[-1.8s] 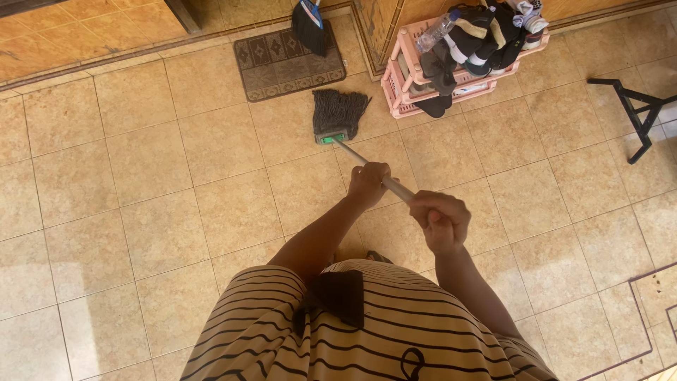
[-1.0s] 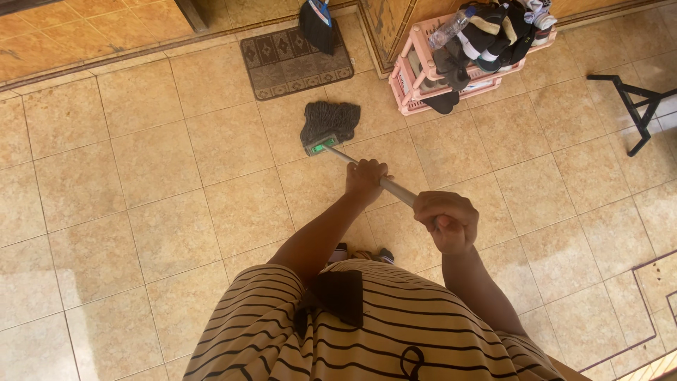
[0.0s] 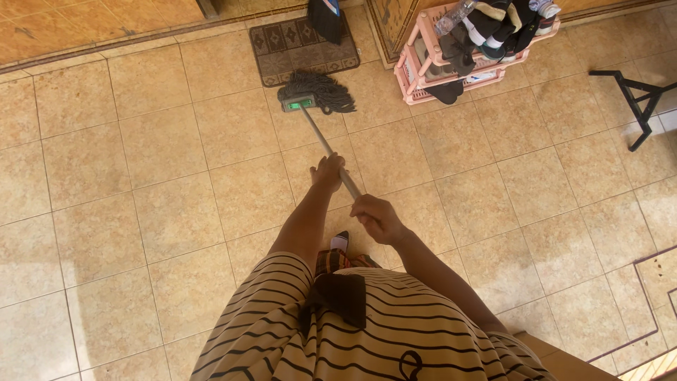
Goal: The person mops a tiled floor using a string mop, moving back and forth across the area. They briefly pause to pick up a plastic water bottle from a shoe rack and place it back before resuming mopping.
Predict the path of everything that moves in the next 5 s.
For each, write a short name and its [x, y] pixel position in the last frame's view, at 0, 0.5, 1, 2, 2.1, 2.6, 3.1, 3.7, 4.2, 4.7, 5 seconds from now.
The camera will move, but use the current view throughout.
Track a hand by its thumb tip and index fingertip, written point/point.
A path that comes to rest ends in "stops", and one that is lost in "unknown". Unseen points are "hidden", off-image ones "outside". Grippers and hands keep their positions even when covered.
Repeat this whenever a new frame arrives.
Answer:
string mop with gray handle: [316, 130] [305, 167] [283, 122] [224, 139] [223, 151] [222, 106] [214, 102] [208, 47] [198, 29] [161, 47] [148, 33]
left hand: [346, 172]/[342, 166] [359, 175]/[349, 178] [329, 155]/[323, 154] [293, 154]/[292, 155] [303, 159]/[296, 156] [287, 136]/[282, 140] [295, 112]/[288, 120] [275, 83]/[267, 90] [266, 77]/[261, 83] [250, 74]/[245, 85] [232, 73]/[230, 79]
right hand: [365, 215]/[357, 216] [403, 190]/[388, 188] [325, 182]/[329, 193] [281, 160]/[276, 166] [297, 145]/[291, 150] [257, 163]/[270, 168] [271, 79]/[275, 97] [243, 52]/[256, 73] [223, 45]/[238, 68] outside/[204, 31] [152, 36]/[170, 61]

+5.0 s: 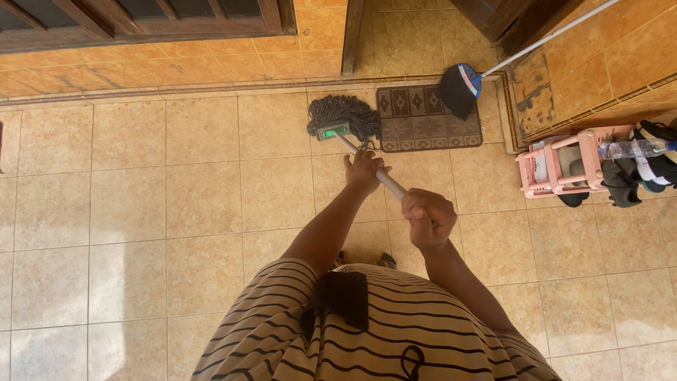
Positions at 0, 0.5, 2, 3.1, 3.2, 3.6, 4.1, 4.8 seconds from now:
string mop with gray handle: [347, 143] [331, 158] [288, 141] [264, 203] [258, 206] [231, 152] [205, 178] [186, 168]
left hand: [389, 167]/[382, 168] [384, 172]/[375, 171] [330, 170]/[321, 170] [328, 196]/[316, 200] [323, 194]/[314, 197] [289, 176]/[280, 179] [292, 176]/[284, 180] [273, 174]/[264, 178]
right hand: [417, 207]/[410, 217] [431, 183]/[418, 199] [321, 221]/[333, 226] [310, 237]/[320, 245] [300, 226]/[312, 238] [238, 226]/[251, 231] [226, 198]/[244, 215] [187, 211]/[211, 218]

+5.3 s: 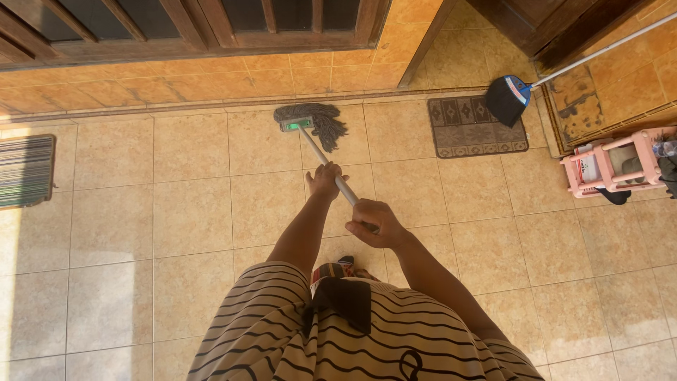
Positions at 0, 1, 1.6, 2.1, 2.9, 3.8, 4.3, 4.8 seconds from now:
string mop with gray handle: [313, 146] [291, 190] [267, 170] [235, 181] [205, 166] [181, 168] [174, 182] [166, 189]
left hand: [346, 175]/[339, 176] [338, 200]/[328, 203] [315, 196]/[307, 197] [313, 177]/[307, 182] [288, 167]/[280, 171] [264, 174]/[257, 179] [256, 190]/[249, 192] [235, 209]/[230, 210]
right hand: [349, 224]/[363, 228] [339, 249]/[340, 256] [288, 252]/[301, 258] [297, 190]/[295, 201] [240, 176]/[250, 177] [214, 204]/[226, 224] [188, 226]/[203, 237] [167, 280]/[179, 285]

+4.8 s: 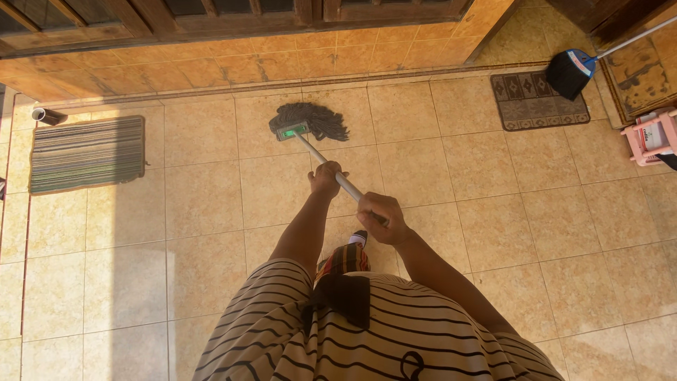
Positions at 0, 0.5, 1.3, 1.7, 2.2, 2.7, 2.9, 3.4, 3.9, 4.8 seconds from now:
string mop with gray handle: [311, 148] [308, 180] [253, 165] [237, 135] [213, 145] [205, 118] [192, 144] [188, 135] [161, 183] [131, 178]
left hand: [347, 175]/[341, 177] [361, 177]/[350, 182] [320, 162]/[311, 167] [293, 156]/[288, 158] [292, 157]/[282, 161] [264, 147]/[257, 152] [267, 153]/[260, 160] [249, 163]/[244, 165] [246, 186]/[240, 190] [219, 183]/[213, 184]
right hand: [362, 213]/[367, 219] [392, 180]/[387, 191] [310, 135]/[315, 156] [249, 176]/[263, 186] [240, 151]/[246, 163] [215, 176]/[200, 166] [212, 153]/[201, 133] [195, 200]/[184, 197] [165, 211]/[155, 207] [130, 210]/[121, 208]

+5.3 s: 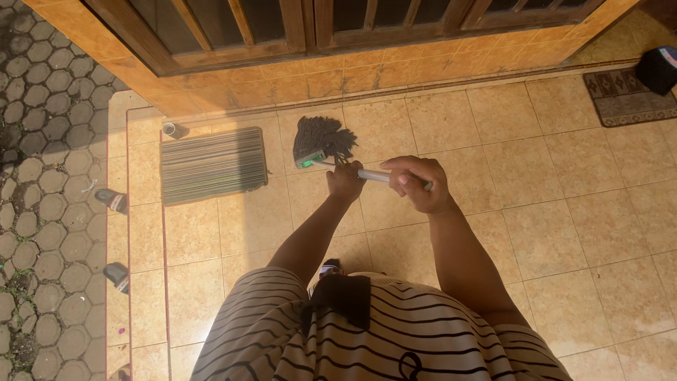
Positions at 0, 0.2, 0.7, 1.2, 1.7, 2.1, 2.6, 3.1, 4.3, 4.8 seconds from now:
string mop with gray handle: [325, 165] [312, 181] [286, 150] [283, 172] [276, 151] [281, 162] [280, 163] [281, 215] [236, 259] [184, 320]
left hand: [364, 176]/[358, 174] [362, 178]/[354, 176] [321, 177]/[317, 176] [339, 164]/[333, 169] [325, 163]/[318, 168] [333, 163]/[327, 170] [329, 169]/[322, 172] [330, 207]/[323, 214] [299, 252]/[291, 252] [268, 288]/[261, 287]
right hand: [402, 175]/[388, 169] [389, 164]/[376, 160] [307, 218]/[304, 215] [353, 185]/[353, 181] [319, 170]/[327, 195] [328, 160]/[336, 188] [321, 177]/[329, 203] [311, 249]/[322, 270] [253, 334]/[268, 348] outside

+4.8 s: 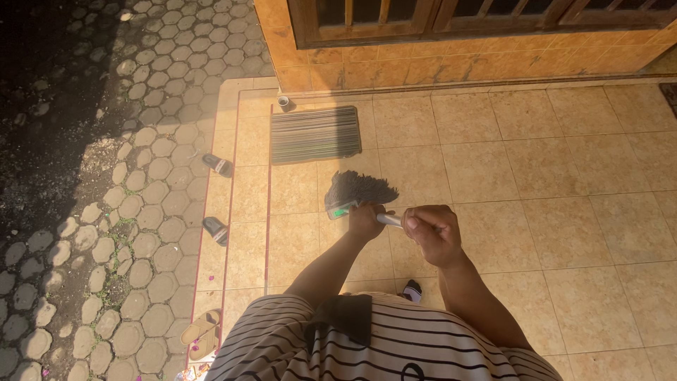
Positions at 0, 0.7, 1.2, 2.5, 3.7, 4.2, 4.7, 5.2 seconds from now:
string mop with gray handle: [348, 211] [324, 236] [317, 216] [278, 259] [255, 223] [269, 237] [278, 215] [289, 261]
left hand: [392, 214]/[382, 216] [367, 237]/[362, 234] [343, 234]/[337, 236] [329, 245]/[324, 243] [303, 232]/[297, 233] [328, 252]/[315, 250] [318, 239]/[310, 239] [349, 262]/[339, 259]
right hand: [410, 218]/[420, 237] [387, 242]/[398, 265] [335, 281]/[348, 289] [299, 264]/[313, 285] [259, 290]/[271, 296] [289, 297]/[297, 314] [268, 299]/[280, 309] [322, 314]/[332, 337]

